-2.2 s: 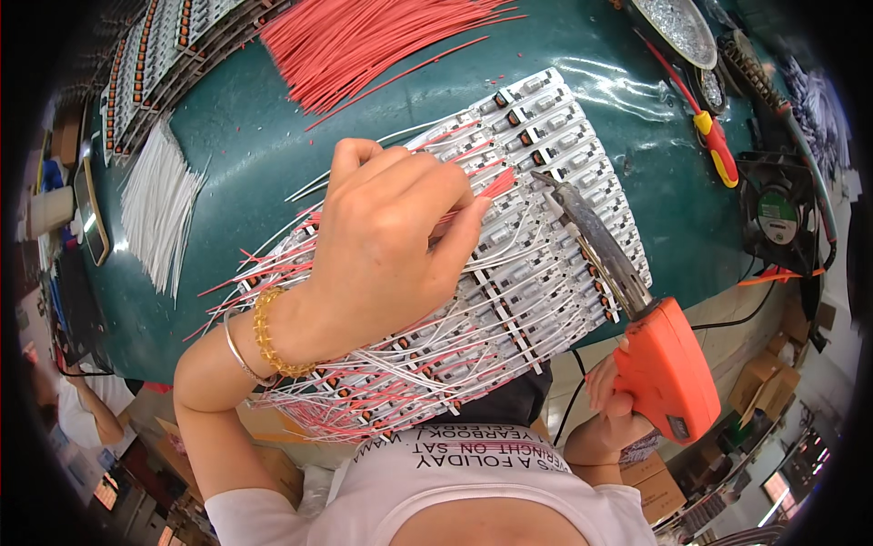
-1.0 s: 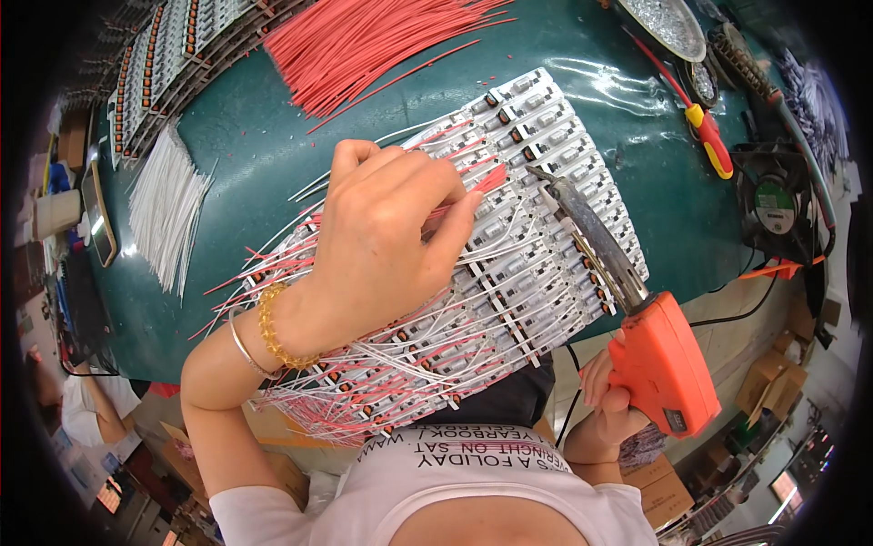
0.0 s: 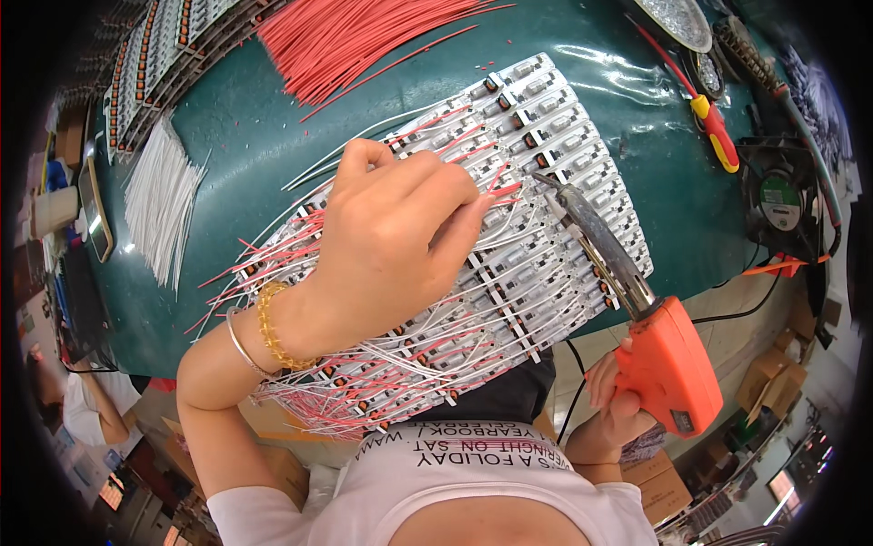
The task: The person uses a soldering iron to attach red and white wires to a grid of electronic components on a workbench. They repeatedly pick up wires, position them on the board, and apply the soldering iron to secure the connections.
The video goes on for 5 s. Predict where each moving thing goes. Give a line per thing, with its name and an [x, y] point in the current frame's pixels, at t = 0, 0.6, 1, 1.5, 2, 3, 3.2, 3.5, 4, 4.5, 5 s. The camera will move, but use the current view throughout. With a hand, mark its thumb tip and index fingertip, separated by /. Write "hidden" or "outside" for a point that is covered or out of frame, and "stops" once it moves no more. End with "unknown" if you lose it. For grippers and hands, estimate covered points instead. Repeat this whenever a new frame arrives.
orange soldering gun: [668, 348] [669, 348] [678, 353] [665, 365] [668, 367] [679, 375] [679, 374] [681, 374] [677, 382] [663, 380] [679, 377]
bunch of red wires: [494, 194] [495, 192] [476, 201] [505, 206] [508, 208] [499, 206] [504, 203] [492, 205] [494, 220] [516, 237] [517, 232]
left hand: [472, 201]/[464, 212] [475, 201]/[464, 210] [484, 206]/[485, 202] [489, 216]/[480, 227] [488, 214]/[482, 227] [499, 207]/[502, 197] [502, 207]/[499, 201] [490, 211]/[484, 204] [513, 227]/[505, 226] [512, 228]/[512, 232] [522, 224]/[534, 220]
right hand: [623, 407]/[625, 327] [626, 407]/[634, 319] [635, 408]/[639, 325] [611, 425]/[615, 361] [622, 426]/[630, 343] [631, 425]/[636, 345] [632, 423]/[636, 344] [635, 424]/[638, 345] [629, 440]/[633, 348] [621, 434]/[628, 356] [635, 433]/[630, 349]

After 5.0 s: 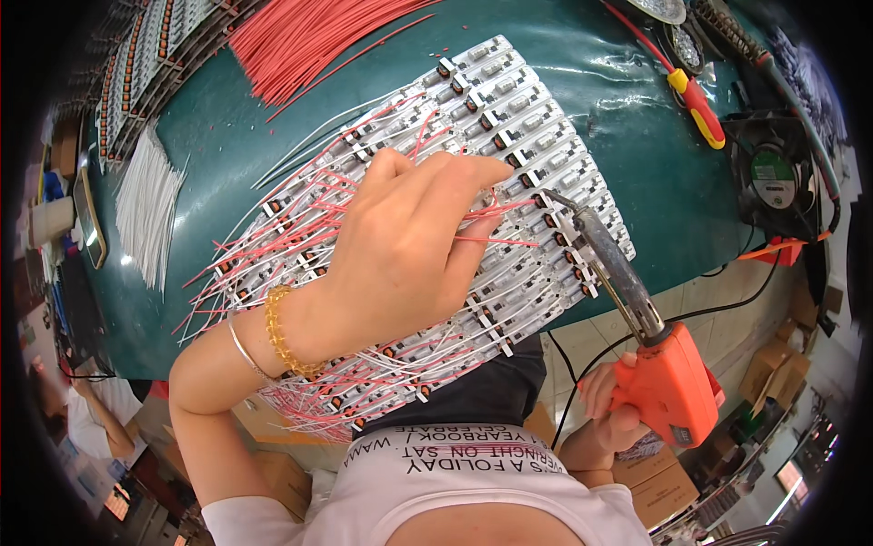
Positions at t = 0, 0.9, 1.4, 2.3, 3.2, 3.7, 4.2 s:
orange soldering gun: [671, 369] [659, 376] [653, 372] [675, 382] [646, 393] [650, 395] [644, 391]
bunch of red wires: [480, 218] [482, 230] [485, 230] [505, 233] [501, 225] [510, 240] [515, 240]
left hand: [486, 211]/[496, 204] [476, 217]/[474, 214] [478, 220]/[473, 223] [478, 228]/[473, 232] [479, 230]/[475, 234] [487, 240]/[483, 248] [494, 246]/[491, 251]
right hand: [625, 430]/[618, 341] [618, 432]/[612, 367] [595, 422]/[589, 399] [617, 438]/[614, 372] [582, 438]/[579, 413] [604, 446]/[598, 393] [596, 431]/[590, 396]

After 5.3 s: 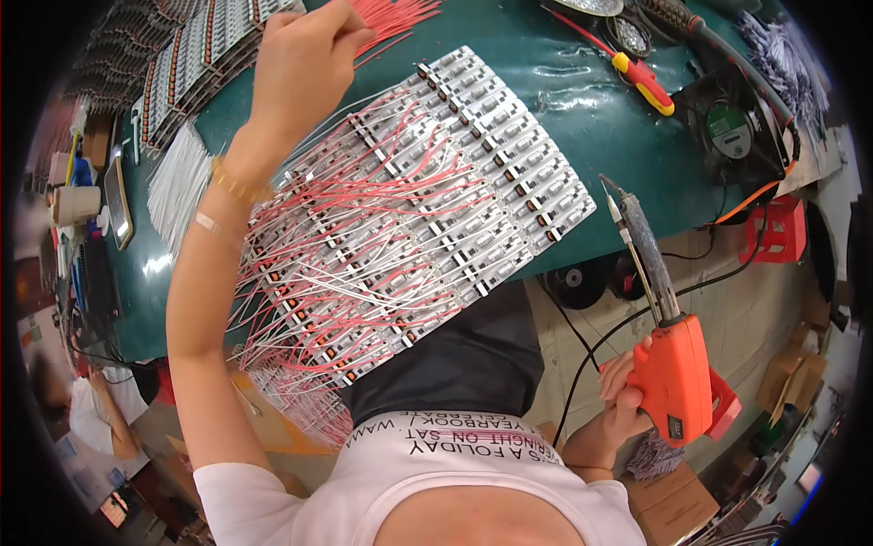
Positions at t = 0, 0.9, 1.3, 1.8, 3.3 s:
orange soldering gun: [675, 360] [631, 365] [639, 369] [654, 379] [659, 382]
bunch of red wires: [366, 44] [485, 218] [490, 215] [499, 241] [510, 255]
left hand: [358, 33]/[352, 35] [471, 227]/[458, 236] [471, 228]/[462, 236] [470, 242]/[464, 249] [485, 264]/[487, 257]
right hand: [625, 402]/[644, 326] [584, 404]/[580, 392] [588, 410]/[588, 387] [610, 428]/[614, 348] [617, 428]/[623, 352]

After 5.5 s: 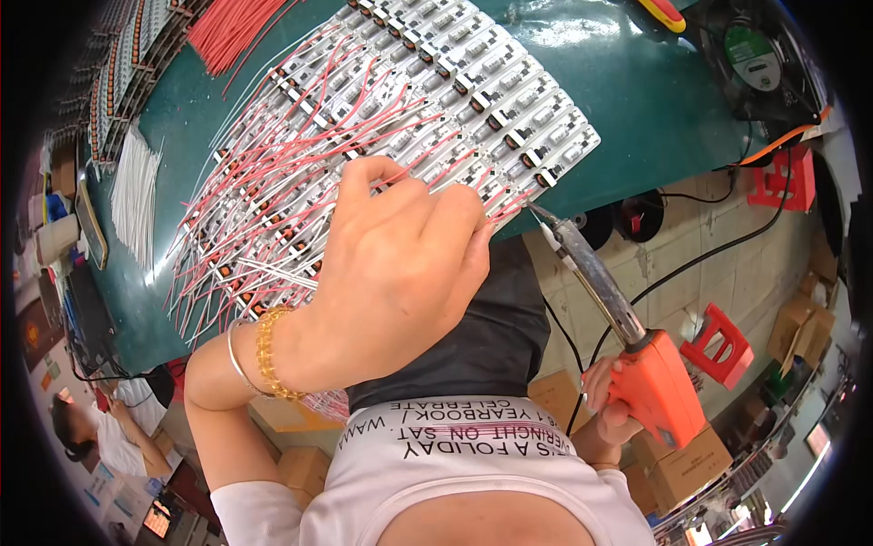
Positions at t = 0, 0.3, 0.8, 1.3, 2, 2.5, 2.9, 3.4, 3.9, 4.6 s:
orange soldering gun: [652, 374] [657, 382] [679, 363] [705, 324] [713, 307] [698, 284] [765, 265] [781, 237] [749, 206] [744, 265]
circuit board panel with red and white wires: [396, 150] [396, 150] [396, 150] [396, 150] [391, 181] [385, 179] [205, 357] [301, 359] [265, 382] [265, 382]
bunch of red wires: [499, 216] [498, 214] [501, 211] outside hidden hidden hidden hidden hidden hidden
left hand: [468, 230]/[469, 236] [467, 230]/[468, 238] [471, 228]/[471, 238] [281, 2]/[263, 4] [297, 139]/[263, 118] [301, 159]/[266, 131] [187, 415]/[169, 391] [279, 379]/[281, 370] [85, 244]/[100, 243] [58, 198]/[67, 180]
right hand: [612, 423]/[590, 383] [612, 427]/[599, 384] [627, 413]/[630, 325] [657, 377]/[666, 287] [649, 341]/[669, 261] [633, 292]/[652, 236] [715, 271]/[720, 211] [730, 239]/[692, 262] [680, 224]/[695, 176] [683, 268]/[702, 218]

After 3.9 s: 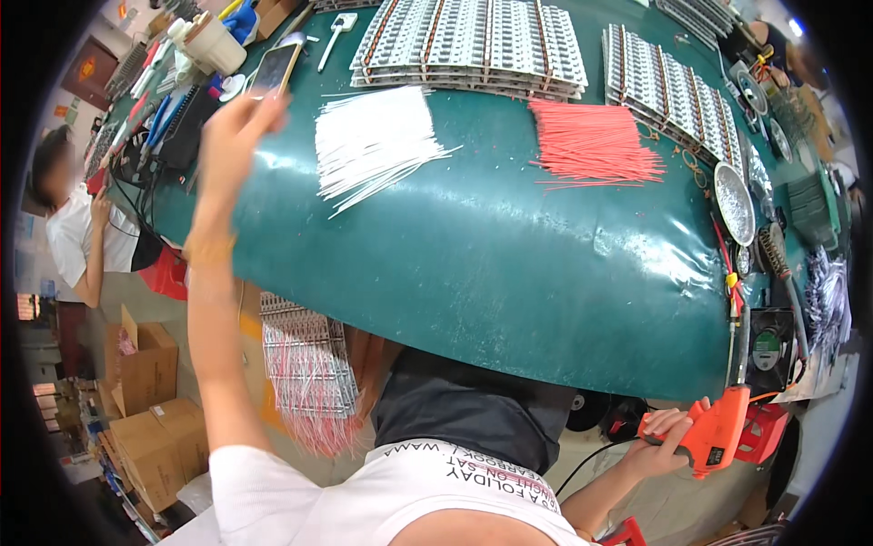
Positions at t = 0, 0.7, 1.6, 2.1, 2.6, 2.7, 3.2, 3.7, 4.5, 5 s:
orange soldering gun: [723, 418] [707, 449] [704, 423] [723, 393] [712, 424] [705, 418] [654, 445] [631, 427] [629, 422] [636, 439]
circuit board panel: [471, 35] [499, 47] [622, 301] [632, 287] stops
bunch of red wires: hidden hidden hidden hidden [621, 139] [621, 133] [491, 247] [489, 266] [516, 253] [493, 282]
left hand: [278, 100]/[280, 114] [370, 52]/[381, 52] [514, 337]/[523, 322] [565, 209]/[574, 192] [616, 129]/[605, 119] [618, 123]/[606, 116] [529, 240]/[511, 241] [512, 262]/[499, 262] [515, 253]/[501, 254] [515, 281]/[500, 282]
right hand: [687, 417]/[703, 397] [676, 441]/[694, 420] [664, 430]/[680, 394] [682, 398]/[697, 366] [669, 419]/[695, 393] [663, 422]/[695, 399] [604, 467]/[628, 419] [569, 446]/[570, 434] [584, 464]/[602, 400] [568, 451]/[573, 444]

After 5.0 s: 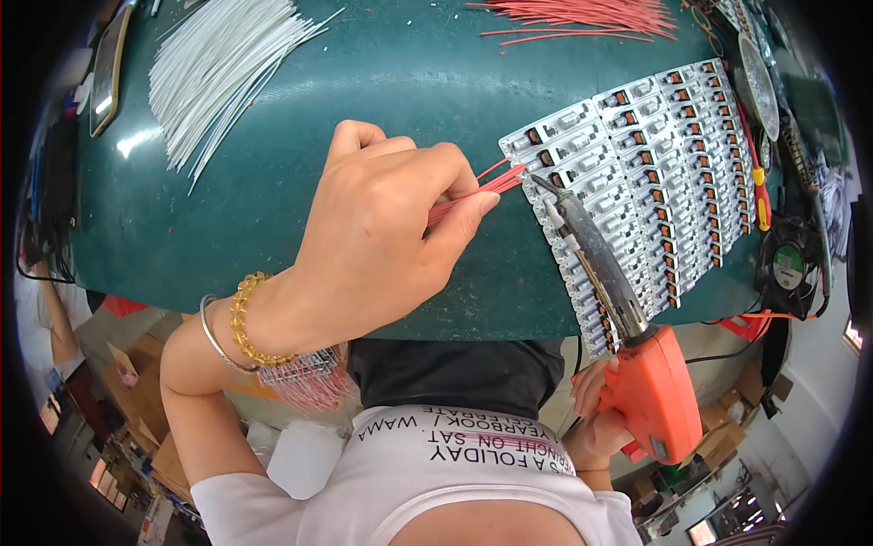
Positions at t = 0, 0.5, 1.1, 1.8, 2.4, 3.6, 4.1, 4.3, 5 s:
orange soldering gun: [655, 378] [658, 382] [658, 390] [663, 396] [642, 401] [634, 392] [658, 406] [660, 414] [646, 416]
bunch of red wires: [442, 212] [439, 211] [445, 225] [466, 224] [475, 239] [472, 236] [488, 190] [475, 262] [493, 266]
left hand: [477, 203]/[452, 211] [475, 200]/[452, 207] [479, 215]/[462, 228] [492, 215]/[471, 228] [503, 229]/[486, 240] [505, 225]/[484, 233] [492, 209]/[476, 219] [499, 253]/[490, 264] [519, 250]/[503, 266]
right hand: [576, 393]/[581, 383] [588, 408]/[602, 358] [591, 416]/[589, 390] [586, 429]/[621, 360] [589, 421]/[590, 395] [576, 400]/[573, 390] [600, 444]/[618, 370] [610, 455]/[619, 374] [581, 415]/[580, 404]

